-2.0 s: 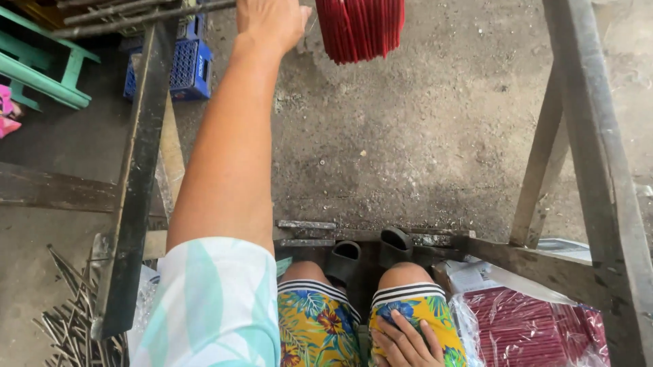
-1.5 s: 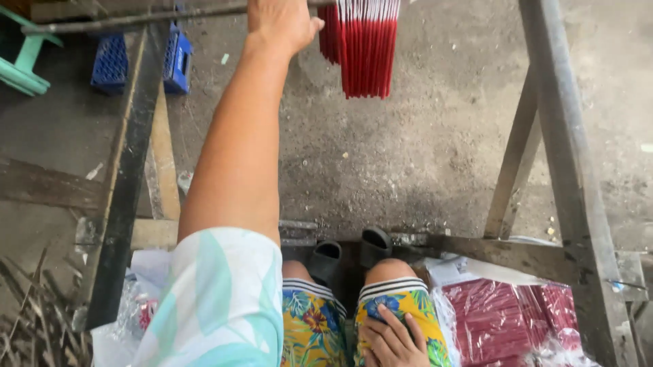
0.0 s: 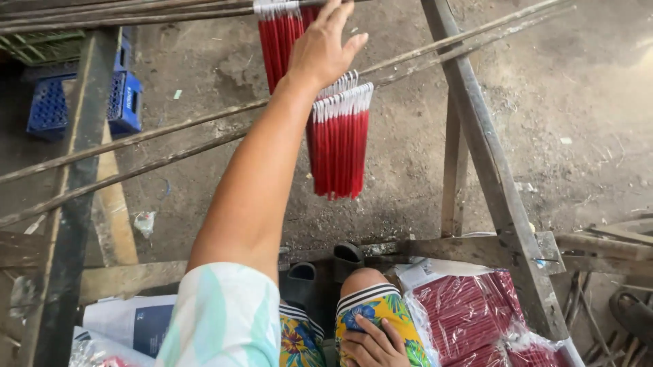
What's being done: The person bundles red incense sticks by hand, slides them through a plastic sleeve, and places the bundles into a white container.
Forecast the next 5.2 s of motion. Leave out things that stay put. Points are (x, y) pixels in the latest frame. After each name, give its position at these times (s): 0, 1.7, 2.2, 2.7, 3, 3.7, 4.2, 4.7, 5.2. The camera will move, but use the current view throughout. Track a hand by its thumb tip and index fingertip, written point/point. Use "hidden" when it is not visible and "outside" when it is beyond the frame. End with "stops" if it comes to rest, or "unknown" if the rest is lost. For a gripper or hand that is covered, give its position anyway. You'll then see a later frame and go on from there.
thin wooden rod: (306, 113) hidden hidden (288, 234) stops
thin wooden rod: (296, 95) hidden hidden (290, 217) stops
bunch of red sticks with white ends: (341, 143) hidden hidden (333, 282) stops
left hand: (366, 35)/(350, 2) outside outside outside outside outside outside outside outside

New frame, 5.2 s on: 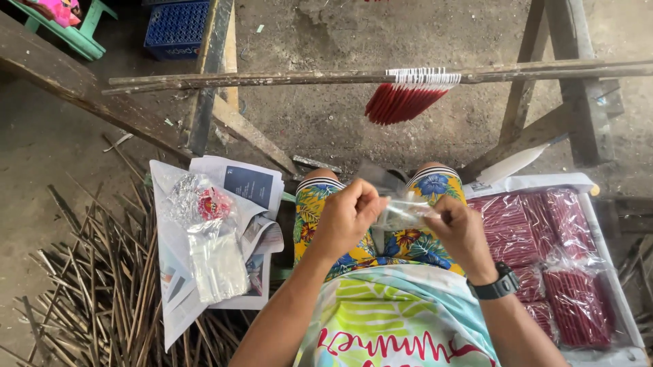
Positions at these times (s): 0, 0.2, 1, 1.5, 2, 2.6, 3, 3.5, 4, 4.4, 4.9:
bunch of red sticks with white ends: (410, 98) (410, 98) (424, 106) (419, 85) (449, 100) (427, 138) (425, 138) (422, 134) (423, 134) (425, 128) (429, 117)
clear plastic sleeve: (396, 204) (400, 201) (390, 213) (385, 210) (389, 211) (396, 221) (390, 217) (400, 204) (396, 194) (401, 176) (409, 141)
left hand: (381, 195)/(371, 200) (379, 138)/(370, 132) (414, 93)/(406, 86) (404, 88)/(407, 87) (459, 112)/(470, 112) (428, 172)/(442, 159) (437, 170)/(438, 154) (430, 164)/(429, 146) (397, 162)/(408, 161) (393, 154)/(397, 150) (389, 126)/(395, 123)
right hand: (423, 217)/(434, 225) (435, 206)/(444, 215) (402, 225)/(412, 229) (401, 221)/(413, 227) (402, 221)/(413, 225) (420, 190)/(427, 169) (422, 193)/(419, 194) (427, 184)/(421, 186) (426, 164)/(422, 166) (428, 153)/(427, 151) (435, 132)/(436, 135)

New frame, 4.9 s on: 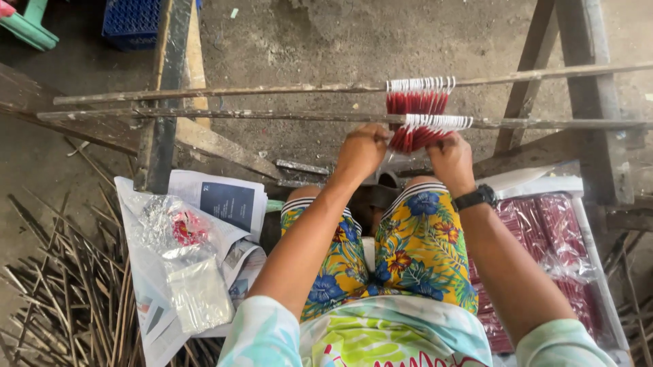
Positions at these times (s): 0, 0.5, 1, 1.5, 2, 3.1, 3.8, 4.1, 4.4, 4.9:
thin wooden rod: (345, 117) (345, 117) (345, 117) (345, 117) (345, 117) (345, 117) (345, 117) (345, 117) (373, 115) (325, 288)
thin wooden rod: (352, 88) (352, 88) (352, 88) (352, 88) (349, 114) (362, 109) (362, 109) (362, 109) (372, 108) (326, 265)
bunch of red sticks with white ends: (425, 134) (428, 136) (427, 140) (430, 141) (427, 144) (421, 142) (419, 141) (415, 137) (414, 151) outside
bunch of red sticks with white ends: (418, 98) (418, 98) (418, 98) (405, 115) (361, 159) (366, 147) (378, 142) (380, 138) (385, 158) outside
clear plastic sleeve: (403, 158) (411, 157) (394, 178) (398, 172) (403, 173) (400, 190) (388, 186) (390, 179) (390, 172) outside
left hand: (382, 144)/(388, 140) (396, 137)/(400, 134) (395, 151)/(400, 142) (446, 111)/(453, 82) (387, 166)/(389, 157) (385, 136)/(370, 126) (396, 163)/(386, 147) (346, 143)/(336, 111) (317, 122)/(313, 106) (305, 287)/(286, 271)
right hand: (431, 147)/(432, 148) (432, 145)/(429, 150) (410, 179)/(414, 163) (407, 190)/(410, 184) (407, 192)/(409, 190) (393, 217)/(387, 194) (391, 191)/(391, 191) (395, 171)/(398, 171) (400, 154)/(397, 154) outside

